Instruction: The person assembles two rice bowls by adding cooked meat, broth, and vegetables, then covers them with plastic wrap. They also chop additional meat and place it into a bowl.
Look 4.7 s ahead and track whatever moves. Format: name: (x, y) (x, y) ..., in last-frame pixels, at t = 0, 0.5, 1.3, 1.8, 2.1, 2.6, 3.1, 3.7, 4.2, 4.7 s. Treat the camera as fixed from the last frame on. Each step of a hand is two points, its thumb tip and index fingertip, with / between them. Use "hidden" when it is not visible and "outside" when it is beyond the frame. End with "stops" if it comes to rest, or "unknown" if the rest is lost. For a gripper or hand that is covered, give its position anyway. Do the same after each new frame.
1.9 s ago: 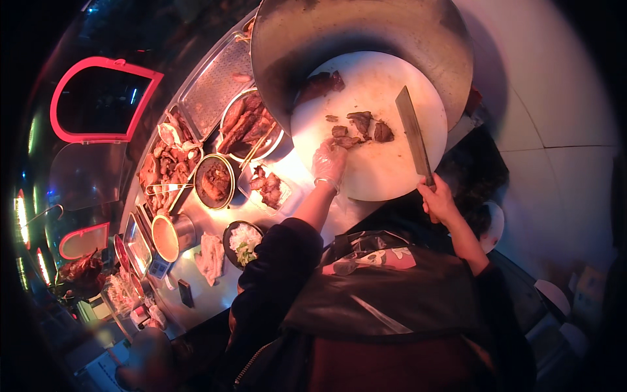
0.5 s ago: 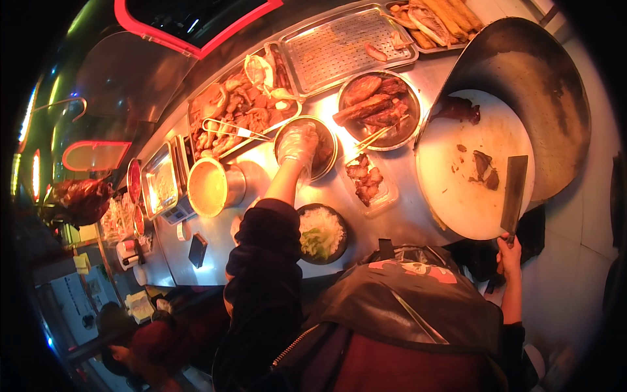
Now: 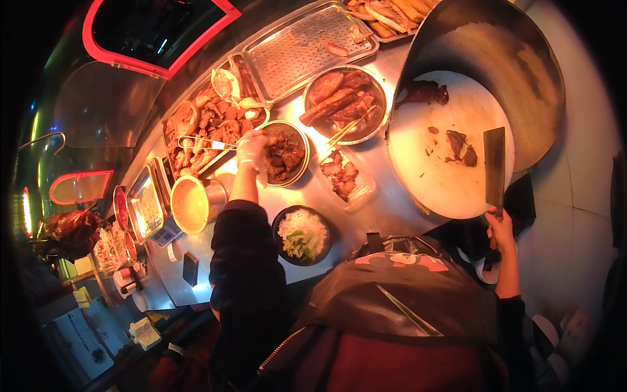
steel cleaver: (495, 176) (490, 172) (484, 173) (491, 162) (479, 160) (484, 145) (470, 157) (468, 158) (462, 161) (466, 163)
chunk of braised meat: (268, 143) (421, 162) (457, 162) (457, 162) hidden hidden hidden hidden hidden hidden
left hand: (268, 137)/(264, 133) (414, 151)/(410, 150) (430, 146)/(431, 130) (437, 148)/(436, 136) (433, 169)/(429, 162) (433, 173)/(430, 160) (432, 174)/(431, 160) (431, 173)/(431, 162) (431, 174)/(428, 164) (431, 173)/(427, 168)
right hand: (487, 215)/(489, 212) (482, 215)/(485, 210) (481, 220)/(488, 218) (492, 216)/(498, 211) (488, 205)/(493, 200) (490, 202)/(493, 195) (486, 204)/(490, 198) (482, 209)/(484, 202) (479, 213)/(483, 209) (480, 218)/(484, 214)

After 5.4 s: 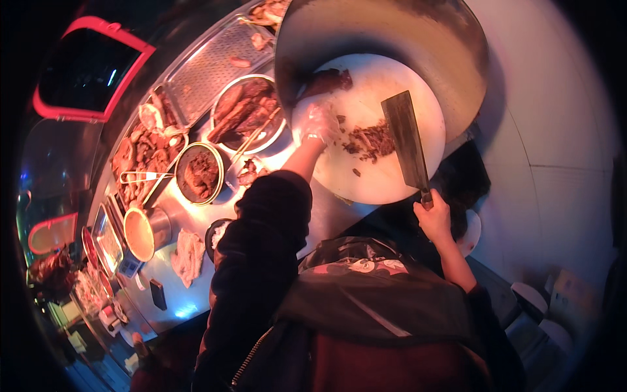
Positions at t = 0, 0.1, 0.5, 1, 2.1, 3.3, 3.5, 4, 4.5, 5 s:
steel cleaver: (408, 145) (411, 152) (411, 167) (415, 192) (362, 168) (401, 87) (405, 76) (396, 78) (347, 69) (291, 64)
black bowl of rice and greens: (219, 238) (219, 238) (219, 238) (219, 238) (219, 238) (219, 238) (219, 238) (219, 238) (219, 238) (250, 256)
portion of dark cooked meat: (370, 141) (370, 141) (378, 139) (376, 145) (329, 155) (239, 232) (236, 238) (239, 241) (239, 241) (251, 249)
left hand: (332, 122)/(330, 114) (339, 122)/(337, 116) (365, 160)/(372, 141) (363, 166)/(377, 129) (337, 169)/(305, 146) (248, 228)/(231, 218) (239, 231)/(221, 222) (211, 257)/(220, 244) (211, 286)/(219, 280) (210, 313)/(217, 308)
right hand: (417, 204)/(424, 201) (418, 208)/(425, 206) (416, 214)/(423, 216) (407, 226)/(411, 228) (361, 235)/(365, 228) (425, 160)/(432, 153) (420, 145)/(427, 138) (374, 151)/(374, 143) (275, 217)/(276, 209) (286, 232)/(278, 231)

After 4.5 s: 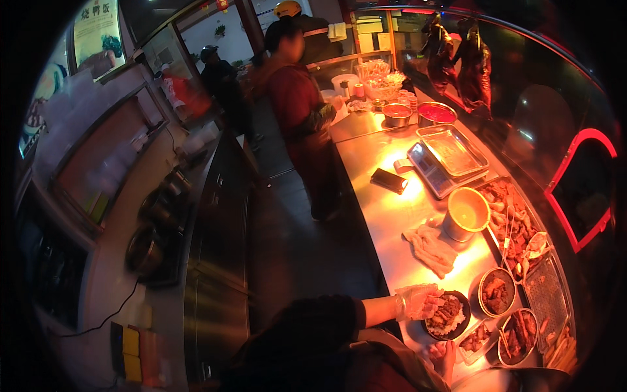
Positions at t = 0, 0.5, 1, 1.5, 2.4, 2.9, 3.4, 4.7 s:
steel cleaver: (510, 371) (524, 330) (530, 299) stops
black bowl of rice and greens: (447, 315) (443, 325) outside outside outside hidden hidden hidden
portion of dark cooked meat: (445, 312) (440, 322) outside outside outside hidden hidden hidden
left hand: (438, 286)/(439, 295) (429, 286)/(429, 293) (448, 345)/(449, 353) (480, 360)/(477, 368) (495, 333)/(492, 337) (493, 327)/(491, 329) (495, 305)/(494, 306) (502, 252)/(502, 254)
right hand: (449, 342)/(449, 340) (435, 347)/(434, 339) outside outside outside outside outside (505, 292)/(507, 291)

